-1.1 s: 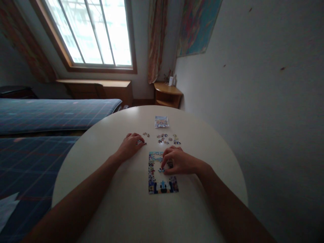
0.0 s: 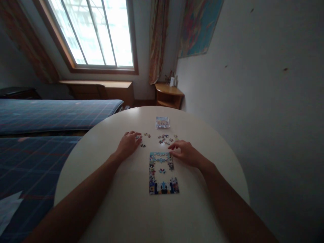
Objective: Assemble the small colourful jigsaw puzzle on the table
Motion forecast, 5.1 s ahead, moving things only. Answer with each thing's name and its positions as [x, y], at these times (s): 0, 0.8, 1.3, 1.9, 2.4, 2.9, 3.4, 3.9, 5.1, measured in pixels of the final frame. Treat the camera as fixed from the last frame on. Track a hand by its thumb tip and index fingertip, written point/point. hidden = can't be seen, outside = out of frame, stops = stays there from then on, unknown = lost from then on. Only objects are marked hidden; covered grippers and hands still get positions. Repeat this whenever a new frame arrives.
light blue puzzle piece: hidden [135, 140] [135, 140] [153, 147] [157, 150] [161, 153] [159, 155] stops
left hand: [140, 139]/[141, 136] [132, 139]/[133, 139] [133, 141]/[134, 140] [152, 148]/[152, 148] [156, 150]/[156, 151] [152, 152]/[155, 151] [154, 155]/[157, 153] [155, 156]/[158, 154] [156, 157]/[156, 157]
right hand: [170, 153]/[168, 150] [179, 145]/[176, 143] [179, 146]/[176, 143] [164, 150]/[162, 144] [160, 154]/[159, 152] [163, 156]/[161, 154] [163, 158]/[162, 155] [164, 158]/[162, 155] [165, 158]/[165, 157]

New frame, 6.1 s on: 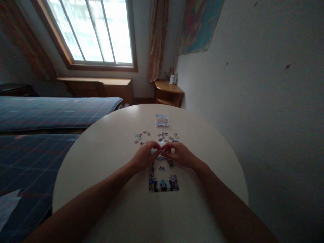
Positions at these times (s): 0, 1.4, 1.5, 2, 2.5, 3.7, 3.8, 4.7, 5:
left hand: [160, 150]/[160, 150] [155, 147]/[157, 148] [154, 148]/[156, 148] [156, 153]/[158, 152] [157, 157]/[160, 157] [139, 138]/[139, 136] [141, 138]/[140, 137] [138, 136]/[138, 135] [142, 136]/[141, 136]
right hand: [162, 154]/[161, 151] [163, 155]/[162, 152] [163, 156]/[161, 153] [164, 155]/[163, 154] [163, 156]/[162, 155] [173, 144]/[171, 144] [172, 143]/[171, 144] [172, 144]/[170, 144] [169, 145]/[167, 144]

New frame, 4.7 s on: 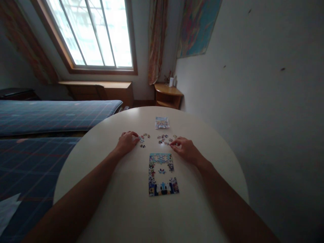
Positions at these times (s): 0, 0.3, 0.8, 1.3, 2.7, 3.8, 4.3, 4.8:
light blue puzzle piece: [139, 138] [142, 137] [159, 148] [163, 156] [163, 157] [163, 149] [164, 155] [163, 156]
left hand: [138, 139]/[138, 137] [142, 138]/[141, 139] [159, 148]/[157, 150] [158, 163]/[162, 160] [158, 165]/[162, 162] [163, 150]/[161, 151] [159, 160]/[161, 160] [159, 162]/[161, 161]
right hand: [172, 146]/[170, 146] [169, 147]/[167, 147] [160, 152]/[158, 146] [167, 154]/[165, 154] [168, 156]/[167, 156] [162, 152]/[163, 147] [166, 154]/[163, 153] [167, 156]/[164, 156]

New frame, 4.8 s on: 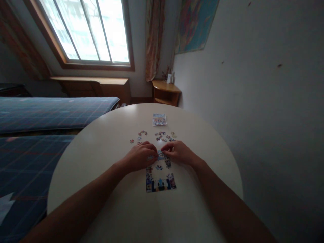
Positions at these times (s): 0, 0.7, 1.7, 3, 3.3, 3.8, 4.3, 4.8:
left hand: [157, 158]/[158, 157] [156, 159]/[158, 158] [156, 159]/[158, 158] [156, 159]/[159, 158] [157, 159]/[159, 159] [140, 138]/[140, 136] [139, 139]/[140, 136] [135, 137]/[138, 137]
right hand: [164, 152]/[161, 152] [164, 152]/[161, 152] [164, 153]/[160, 153] [163, 155]/[163, 155] [163, 155]/[162, 155] [164, 149]/[163, 150] [165, 147]/[164, 147] [168, 146]/[166, 146]

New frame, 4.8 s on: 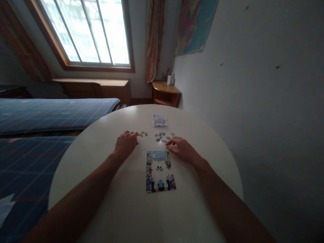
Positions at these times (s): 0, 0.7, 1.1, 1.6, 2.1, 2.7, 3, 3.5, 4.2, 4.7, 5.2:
light blue puzzle piece: hidden [155, 142] [157, 141] [156, 145] [154, 152] [152, 152] [152, 153] [153, 153] [153, 154] stops
left hand: [136, 137]/[138, 138] [156, 142]/[155, 143] [157, 142]/[156, 143] [155, 145]/[154, 145] [147, 148]/[148, 147] [148, 151]/[149, 150] [150, 155]/[150, 151] [150, 156]/[150, 151] [150, 157]/[150, 151] [150, 157]/[150, 152] [137, 144]/[136, 142]
right hand: [168, 147]/[166, 147] [156, 147]/[156, 143] [159, 144]/[158, 140] [157, 149]/[155, 142] [155, 154]/[154, 150] [156, 152]/[151, 149] [156, 154]/[150, 150] [156, 153]/[150, 150] [157, 154]/[152, 153] [156, 156]/[154, 156] [176, 142]/[174, 139]

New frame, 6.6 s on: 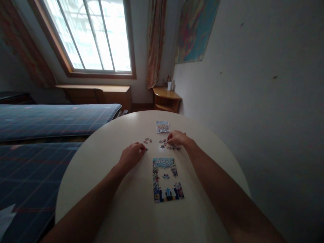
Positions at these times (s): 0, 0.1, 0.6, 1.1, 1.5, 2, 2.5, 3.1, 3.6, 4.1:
small bunch of colourful puzzle pieces: [148, 140] [148, 140] [148, 140] [148, 140] [151, 141] [155, 144] stops
left hand: [144, 150]/[145, 151] [144, 150]/[145, 151] [144, 149]/[146, 150] [141, 146]/[137, 139] [149, 148]/[150, 139] [148, 150]/[151, 144] [145, 151]/[147, 147] [143, 150]/[145, 147] [149, 153]/[150, 153] [149, 154]/[149, 153]
right hand: [169, 143]/[168, 141] [169, 143]/[168, 141] [168, 141]/[168, 139] [170, 147]/[170, 139] [170, 150]/[166, 143] [180, 152]/[177, 147] [179, 153]/[176, 150] [178, 154]/[177, 151] [179, 154]/[178, 153] [180, 157]/[178, 153]

